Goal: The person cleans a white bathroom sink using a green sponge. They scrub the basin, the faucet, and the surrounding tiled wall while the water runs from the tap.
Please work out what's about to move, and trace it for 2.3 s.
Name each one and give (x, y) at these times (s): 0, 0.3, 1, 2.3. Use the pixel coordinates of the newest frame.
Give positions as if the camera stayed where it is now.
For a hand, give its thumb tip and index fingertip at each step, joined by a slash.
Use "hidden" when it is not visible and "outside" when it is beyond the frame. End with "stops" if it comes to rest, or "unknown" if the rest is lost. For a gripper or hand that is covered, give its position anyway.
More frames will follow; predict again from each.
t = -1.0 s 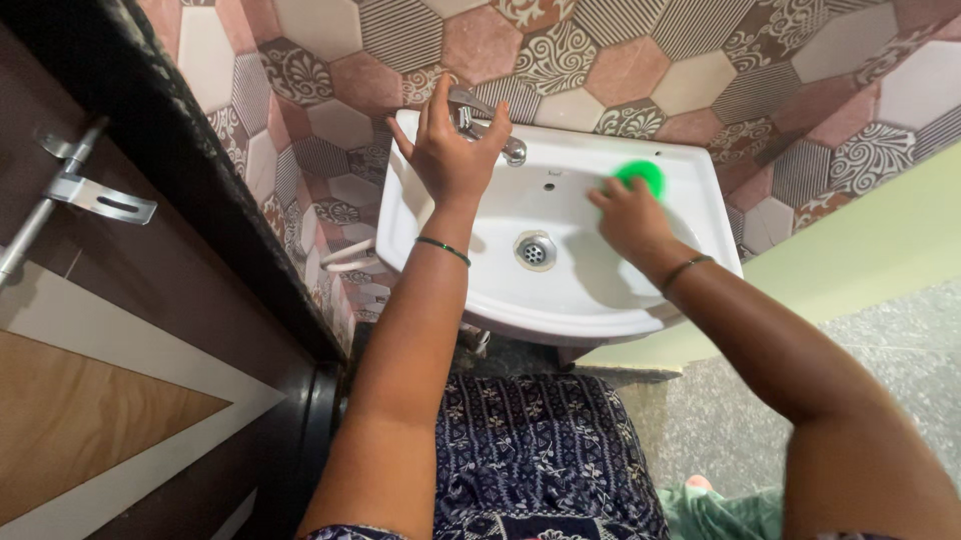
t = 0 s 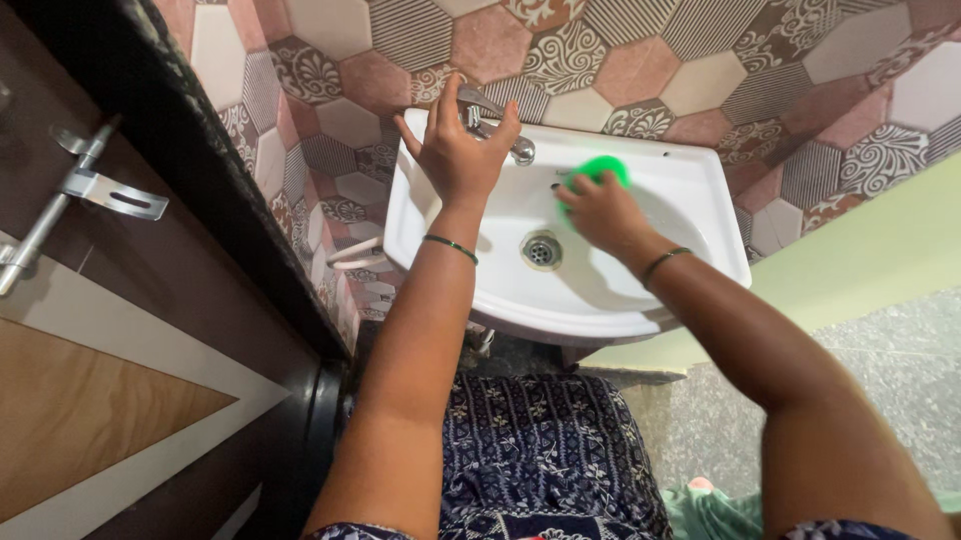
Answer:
green sponge: (598, 179) (671, 270) (491, 240) (508, 211)
right hand: (585, 220)/(582, 213) (657, 271)/(654, 264) (506, 249)/(483, 234) (509, 223)/(510, 228)

